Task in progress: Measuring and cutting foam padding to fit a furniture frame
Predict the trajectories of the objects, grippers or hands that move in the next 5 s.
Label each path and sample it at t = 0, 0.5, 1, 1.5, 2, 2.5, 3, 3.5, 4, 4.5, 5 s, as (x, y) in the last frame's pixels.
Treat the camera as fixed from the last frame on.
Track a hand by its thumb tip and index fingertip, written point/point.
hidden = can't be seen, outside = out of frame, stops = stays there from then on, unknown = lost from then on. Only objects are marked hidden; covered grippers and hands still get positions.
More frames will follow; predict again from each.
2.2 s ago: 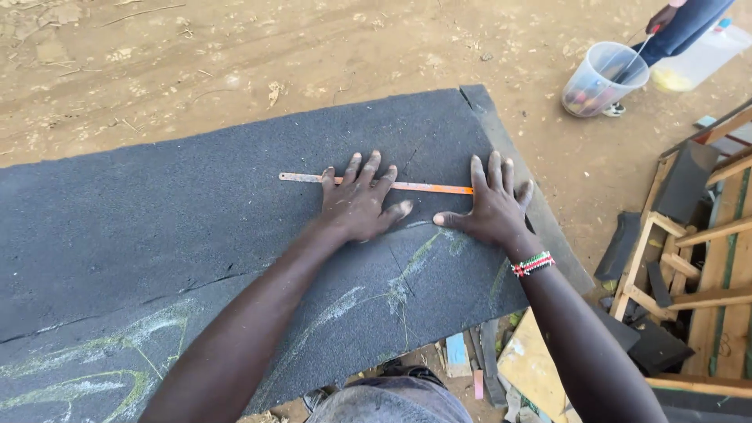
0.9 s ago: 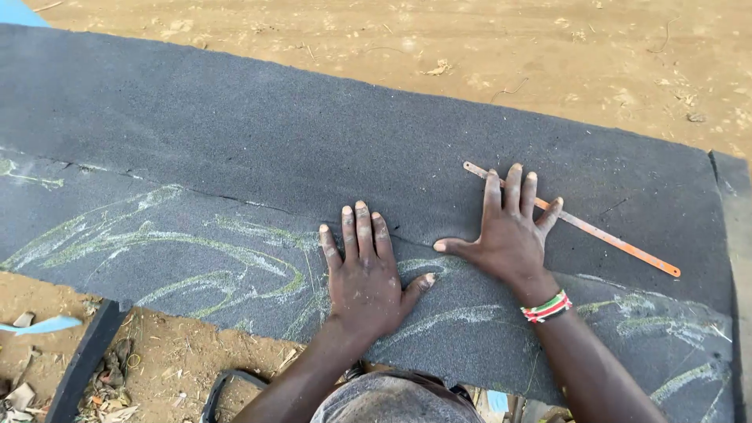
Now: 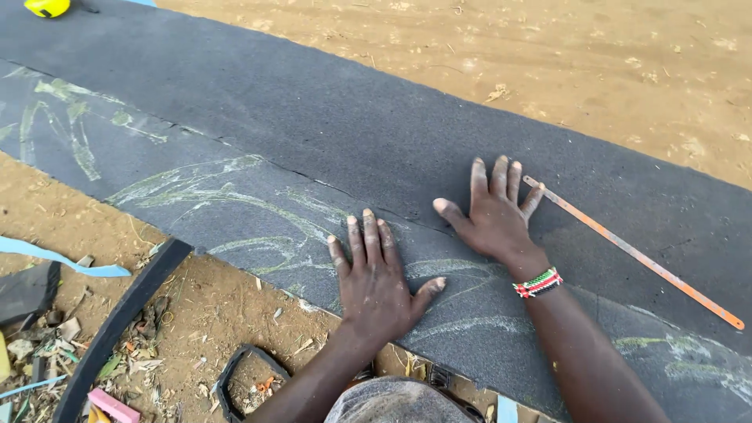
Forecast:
left hand: (445, 282)/(381, 226) (445, 282)/(377, 224) (433, 281)/(376, 222) (410, 280)/(365, 221) (355, 227)/(295, 188) (314, 191)/(264, 154) (249, 170)/(220, 146) (237, 161)/(181, 128) (209, 135)/(179, 128) (141, 110)/(111, 78) (107, 115)/(109, 86)
right hand: (437, 202)/(476, 163) (401, 195)/(428, 157) (313, 183)/(349, 127) (325, 171)/(350, 130) (314, 175)/(345, 125) (310, 159)/(346, 122) (250, 151)/(288, 100) (260, 151)/(288, 110) (264, 149)/(296, 111) unknown

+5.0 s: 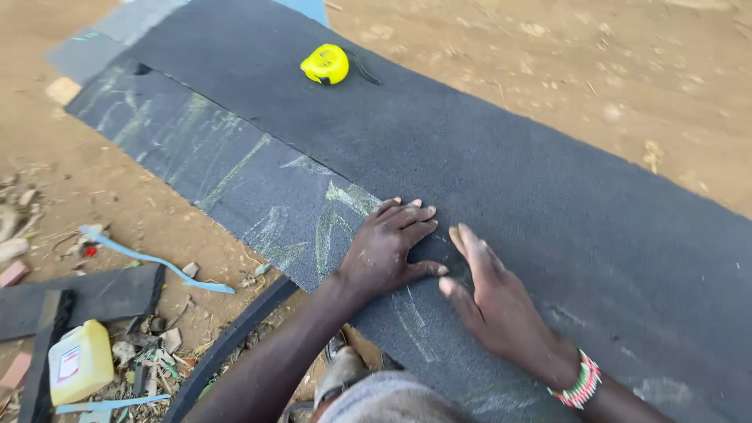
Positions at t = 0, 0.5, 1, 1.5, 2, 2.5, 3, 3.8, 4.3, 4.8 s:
left hand: (444, 273)/(437, 225) (437, 271)/(439, 216) (400, 268)/(385, 182) (395, 232)/(371, 192) (349, 211)/(288, 172) (349, 209)/(287, 171) (363, 185)/(304, 148) (266, 127)/(259, 120) (207, 93)/(207, 90) (204, 104)/(186, 90)
right hand: (443, 289)/(456, 234) (449, 252)/(460, 231) (422, 252)/(439, 227) (333, 127)/(378, 98) (322, 154)/(365, 104) (311, 139)/(354, 106) (331, 114)/(357, 101) (322, 117)/(355, 104) (307, 121)/(349, 104) (310, 133)/(348, 106)

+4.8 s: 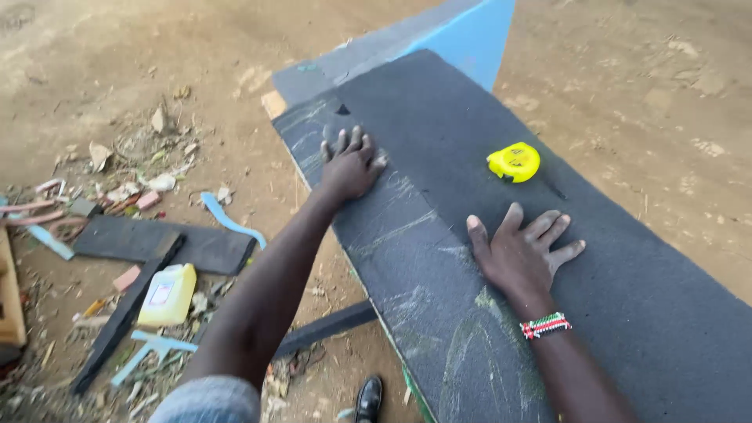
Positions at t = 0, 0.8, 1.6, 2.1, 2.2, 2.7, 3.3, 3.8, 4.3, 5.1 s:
left hand: (382, 161)/(370, 141) (370, 132)/(336, 118) (371, 124)/(343, 103) (365, 125)/(341, 98) (362, 118)/(345, 98) (370, 118)/(352, 104) (381, 133)/(347, 104) (423, 184)/(397, 141) (461, 217)/(442, 158) (518, 297)/(516, 219)
right hand: (475, 227)/(522, 212) (460, 234)/(513, 210) (456, 228)/(511, 206) (453, 229)/(511, 204) (454, 228)/(512, 205) (457, 227)/(509, 206) (458, 228)/(511, 208) (460, 230)/(512, 209) (472, 226)/(513, 204) (514, 303)/(576, 260)

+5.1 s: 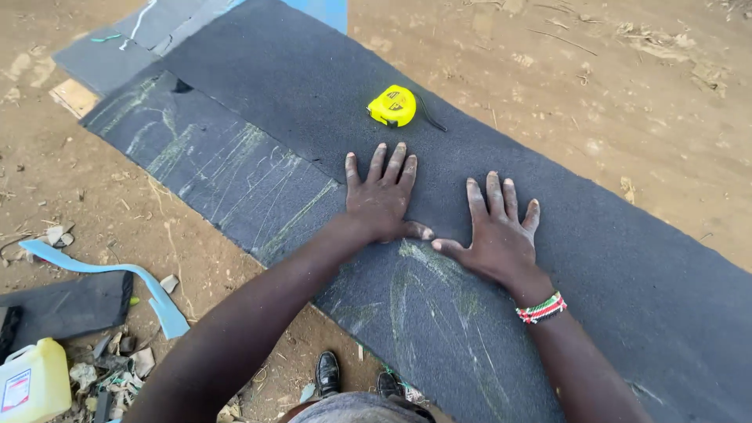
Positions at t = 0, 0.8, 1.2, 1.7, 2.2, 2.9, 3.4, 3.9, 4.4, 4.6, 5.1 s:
left hand: (436, 234)/(413, 161) (468, 256)/(429, 188) (486, 274)/(482, 199) (628, 345)/(610, 270) (640, 382)/(638, 308) (656, 358)/(640, 284) (640, 354)/(637, 282) (639, 340)/(627, 276) outside outside outside
right hand: (434, 241)/(471, 184) (523, 287)/(550, 248) (567, 292)/(614, 247) (621, 367)/(688, 343) (717, 390)/outside outside outside outside outside outside outside

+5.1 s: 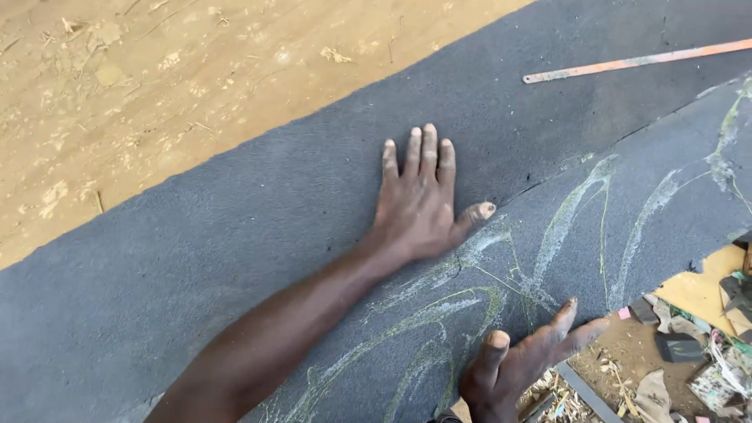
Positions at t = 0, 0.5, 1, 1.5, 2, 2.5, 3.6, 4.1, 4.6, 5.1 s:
orange hacksaw blade: (644, 61) (644, 61) (644, 61) (644, 61) (644, 61) (644, 61) (644, 61) (644, 61) (642, 62) (713, 52)
left hand: (488, 200)/(441, 136) (484, 168)/(450, 156) (493, 196)/(447, 142) (514, 198)/(451, 139) (689, 107)/(625, 44) outside outside outside (666, 70)/(662, 64) outside/(717, 54)
right hand: (501, 341)/(577, 304) (511, 349)/(569, 303) (522, 367)/(582, 327) outside outside outside outside outside outside/(746, 148) outside

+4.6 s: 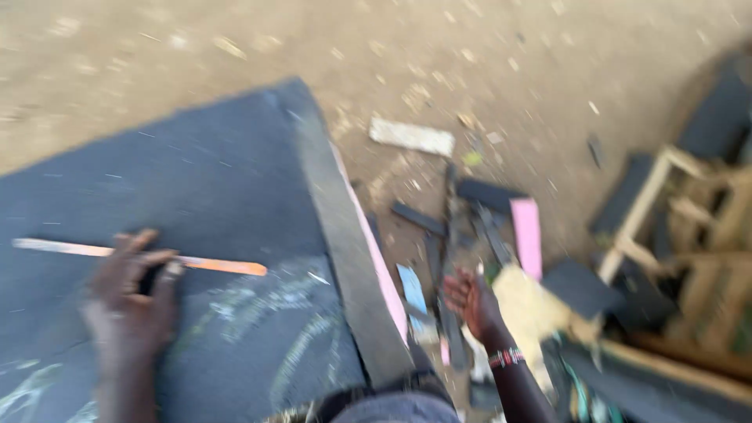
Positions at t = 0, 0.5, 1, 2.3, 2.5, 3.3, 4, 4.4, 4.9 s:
orange hacksaw blade: (141, 256) (149, 279) (331, 172) (303, 106) (303, 96) (300, 100) (326, 128) (325, 129) (380, 176)
left hand: (176, 263)/(171, 257) (163, 284)/(168, 277) (335, 192)/(352, 184) (301, 90)/(276, 82) (293, 97)/(286, 99) (293, 91)/(292, 90) (288, 90)/(293, 98) (281, 90)/(288, 92) (283, 89)/(290, 88)
right hand: (477, 273)/(458, 272) (509, 313)/(484, 304) (420, 218)/(398, 227) (352, 146)/(349, 157) (351, 136)/(349, 147) (362, 138)/(362, 150) (388, 162)/(393, 174) (384, 161)/(388, 173) (411, 192)/(416, 203)

